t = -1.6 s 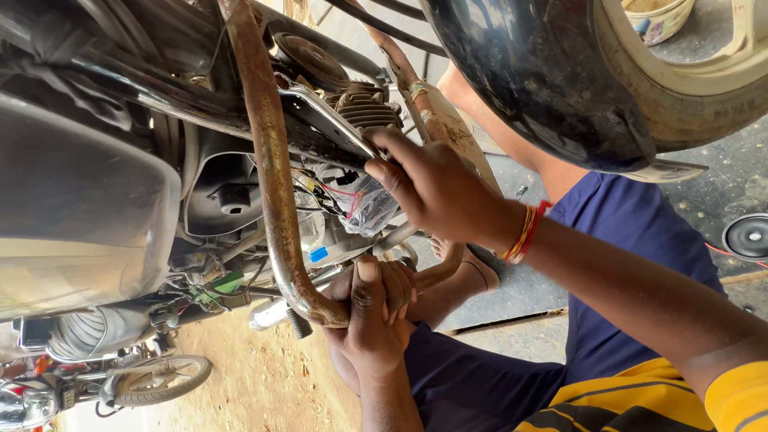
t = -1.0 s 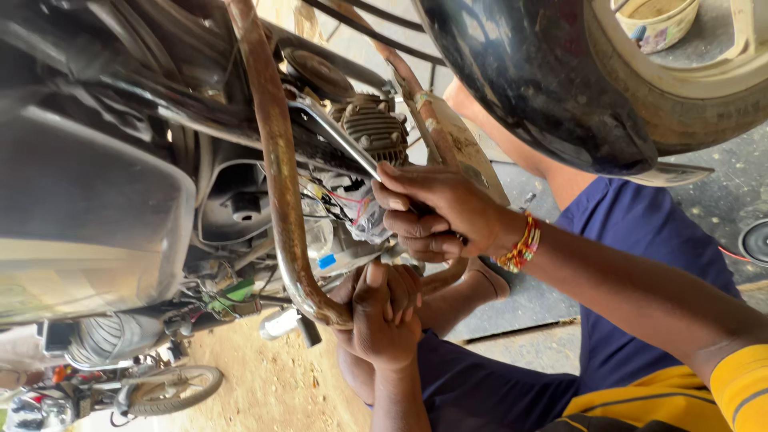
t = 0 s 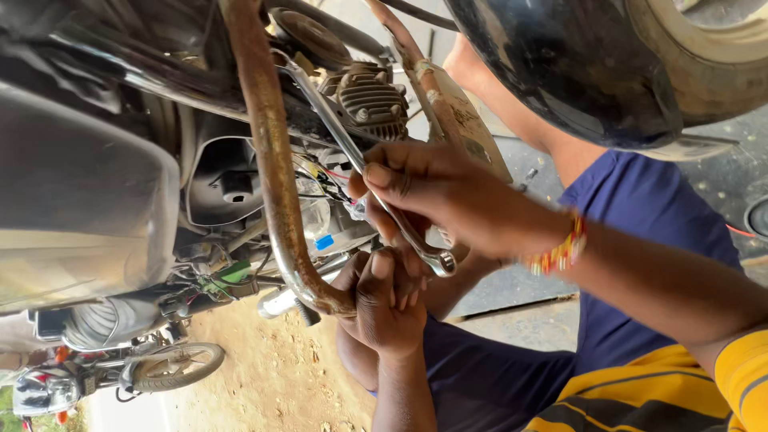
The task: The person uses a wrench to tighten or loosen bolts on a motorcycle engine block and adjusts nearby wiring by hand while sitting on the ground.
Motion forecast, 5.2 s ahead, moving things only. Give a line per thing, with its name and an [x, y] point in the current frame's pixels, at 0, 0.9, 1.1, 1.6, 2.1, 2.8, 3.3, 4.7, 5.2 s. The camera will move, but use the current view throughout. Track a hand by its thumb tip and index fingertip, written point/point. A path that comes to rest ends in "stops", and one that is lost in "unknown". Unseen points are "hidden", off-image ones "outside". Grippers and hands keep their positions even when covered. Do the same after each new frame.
silver ring wrench: [364, 163] [391, 109] [371, 105] [345, 47] [335, 49] [357, 67] [360, 65] [362, 137] [358, 80]
left hand: [376, 265]/[390, 284] [372, 268]/[385, 296] [373, 271]/[386, 301] [375, 266]/[387, 300] [372, 264]/[383, 300] [382, 265]/[394, 305] [379, 266]/[391, 304] [379, 259]/[374, 286] [374, 262]/[374, 286]
right hand: [378, 168]/[360, 199] [412, 117]/[421, 156] [393, 106]/[419, 148] [362, 46]/[386, 54] [356, 46]/[368, 50] [370, 59]/[384, 81] [379, 56]/[389, 56] [363, 129]/[380, 176] [374, 80]/[421, 119]

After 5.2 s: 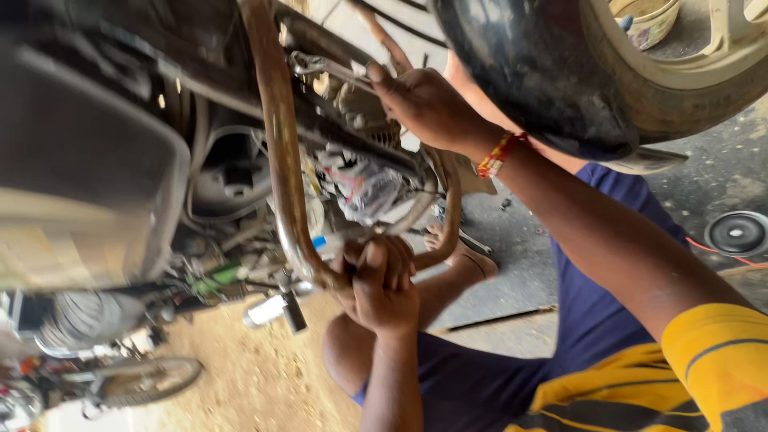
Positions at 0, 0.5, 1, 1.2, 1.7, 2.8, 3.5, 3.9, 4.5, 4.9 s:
silver ring wrench: [364, 82] [353, 62] [350, 56] [368, 54] [386, 152] [350, 73] [348, 59] [374, 72] [398, 178] [375, 140]
left hand: [373, 249]/[372, 273] [379, 250]/[380, 274] [380, 247]/[380, 270] [380, 251]/[378, 276] [375, 246]/[376, 259] [378, 256]/[377, 284] [379, 255]/[378, 282] [380, 252]/[378, 276] [386, 247]/[395, 266] [384, 252]/[377, 274]
right hand: [380, 81]/[420, 122] [369, 66]/[381, 64] [367, 56]/[384, 67] [391, 61]/[403, 71] [395, 205]/[408, 186] [359, 69]/[405, 104] [360, 60]/[383, 67] [399, 89]/[421, 97] [419, 236]/[426, 212] [367, 138]/[373, 177]

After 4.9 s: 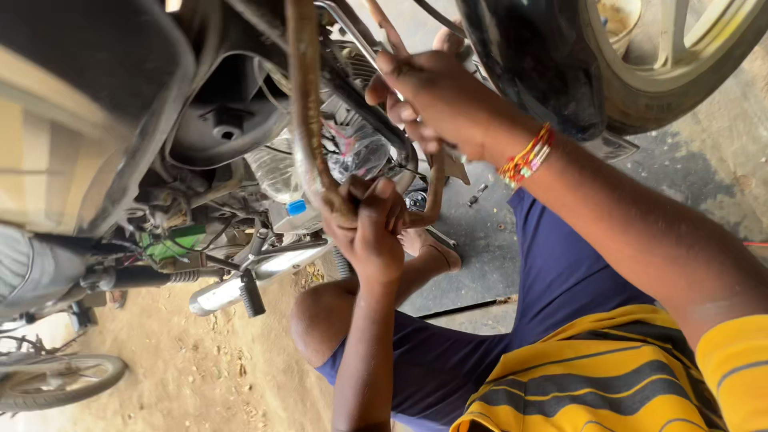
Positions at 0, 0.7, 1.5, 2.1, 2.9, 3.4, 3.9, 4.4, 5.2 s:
silver ring wrench: [382, 62] [366, 19] [355, 34] [397, 91] [389, 36] [349, 17] [351, 7] [359, 42] [372, 101]
left hand: [381, 182]/[372, 204] [374, 179]/[372, 208] [379, 183]/[372, 212] [383, 174]/[381, 195] [379, 182]/[373, 207] [379, 177]/[373, 207] [383, 176]/[378, 203] [380, 182]/[371, 202] [303, 187]/[357, 189]
right hand: [377, 56]/[373, 107] [383, 19]/[393, 69] [374, 36]/[384, 62] [409, 130]/[425, 145] [398, 25]/[403, 71] [372, 20]/[374, 43] [371, 0]/[385, 20] [396, 47]/[408, 59] [388, 64]/[360, 55]

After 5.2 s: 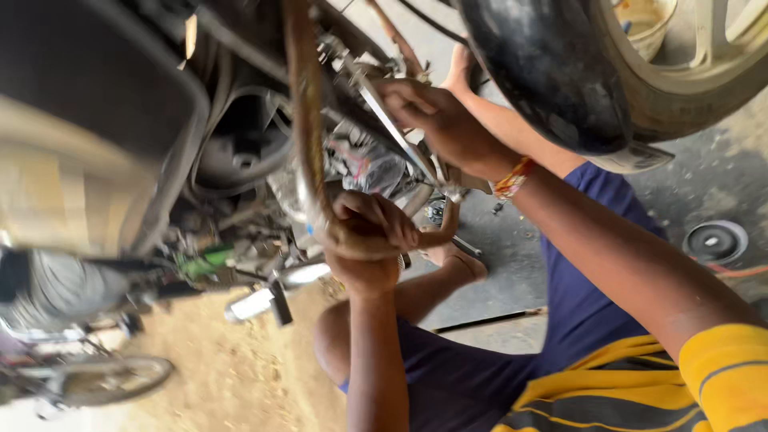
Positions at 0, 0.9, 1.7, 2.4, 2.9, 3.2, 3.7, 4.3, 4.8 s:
silver ring wrench: [392, 130] [392, 130] [387, 100] [387, 102] [372, 49] [364, 46] [362, 51] [374, 63] [368, 93]
black metal mounting bracket: hidden [317, 93] [318, 81] [318, 86] [304, 82] [308, 81] [304, 75] hidden hidden
left hand: [317, 220]/[369, 217] [345, 113]/[318, 89] [343, 93]/[313, 69] [325, 73]/[271, 48] [321, 76]/[258, 51] [327, 79]/[266, 63] [322, 74]/[265, 52] [319, 80]/[294, 60] [318, 82]/[293, 68]
right hand: [397, 95]/[373, 85] [345, 108]/[348, 108] [399, 88]/[386, 138] [392, 112]/[385, 130] [399, 68]/[378, 41] [392, 60]/[362, 22] [398, 71]/[371, 31] [389, 71]/[393, 82] [387, 109]/[388, 126]

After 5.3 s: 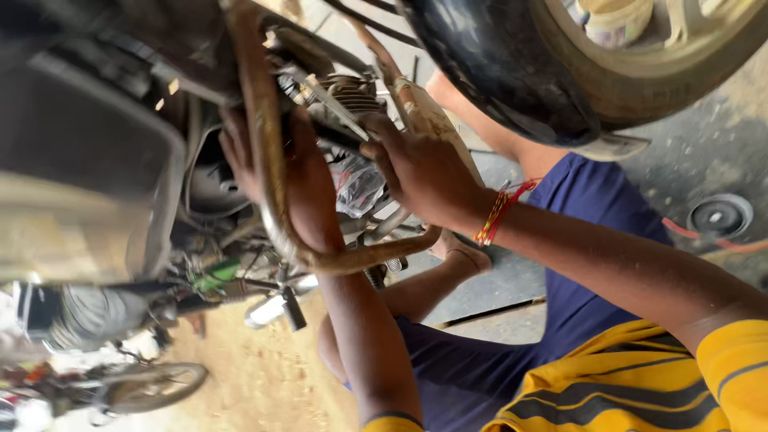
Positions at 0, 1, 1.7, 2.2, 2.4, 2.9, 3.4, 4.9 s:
silver ring wrench: [358, 130] [334, 113] [387, 77] [360, 98] [356, 89] [345, 100] hidden [351, 108]
black metal mounting bracket: hidden [275, 90] [290, 94] [288, 90] [292, 99] [289, 112] hidden hidden
left hand: [298, 106]/[273, 94] [296, 117]/[299, 126] [299, 110]/[305, 127] [308, 118]/[307, 124] [302, 119]/[303, 126] [298, 126]/[290, 133] [364, 110]/[323, 95] [345, 116]/[303, 99]
right hand: [371, 152]/[370, 123] [385, 173]/[359, 105] [413, 139]/[414, 83] [404, 145]/[380, 96] [391, 115]/[374, 79] [382, 127]/[367, 98] [416, 94]/[448, 116] [350, 96]/[359, 120]

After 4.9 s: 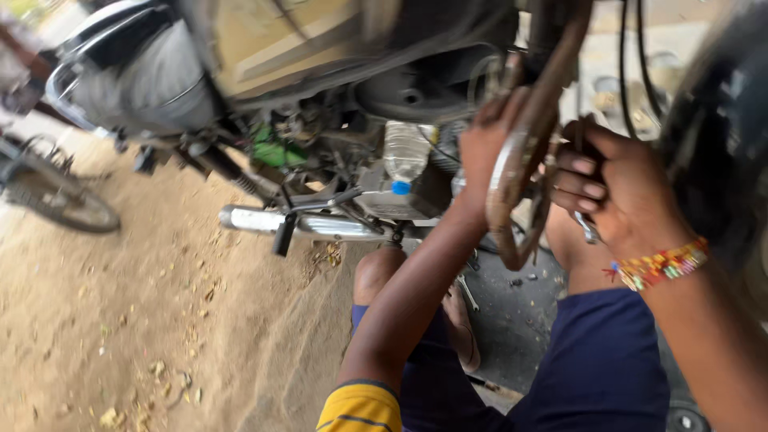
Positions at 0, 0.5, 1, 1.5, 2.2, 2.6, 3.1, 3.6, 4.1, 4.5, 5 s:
silver ring wrench: [578, 126] [590, 139] [596, 115] [598, 70] [592, 80] [589, 86] [593, 116] [592, 144] [583, 112] [589, 96] [571, 104]
left hand: [546, 125]/[532, 85] [576, 87]/[567, 70] [559, 87]/[545, 77] [568, 80]/[553, 45] [572, 76]/[559, 48] [569, 81]/[557, 58] [563, 99]/[550, 58] [554, 126]/[538, 102] [544, 98]/[534, 77] [557, 97]/[538, 56] [538, 89]/[492, 68]
right hand: [584, 117]/[579, 141] [605, 113]/[583, 145] [602, 120]/[574, 147] [612, 70]/[579, 94] [593, 76]/[569, 94] [599, 102]/[579, 127] [597, 140]/[582, 179] [557, 169]/[591, 132] [554, 185]/[607, 114] [573, 141]/[614, 96] [555, 150]/[588, 102]

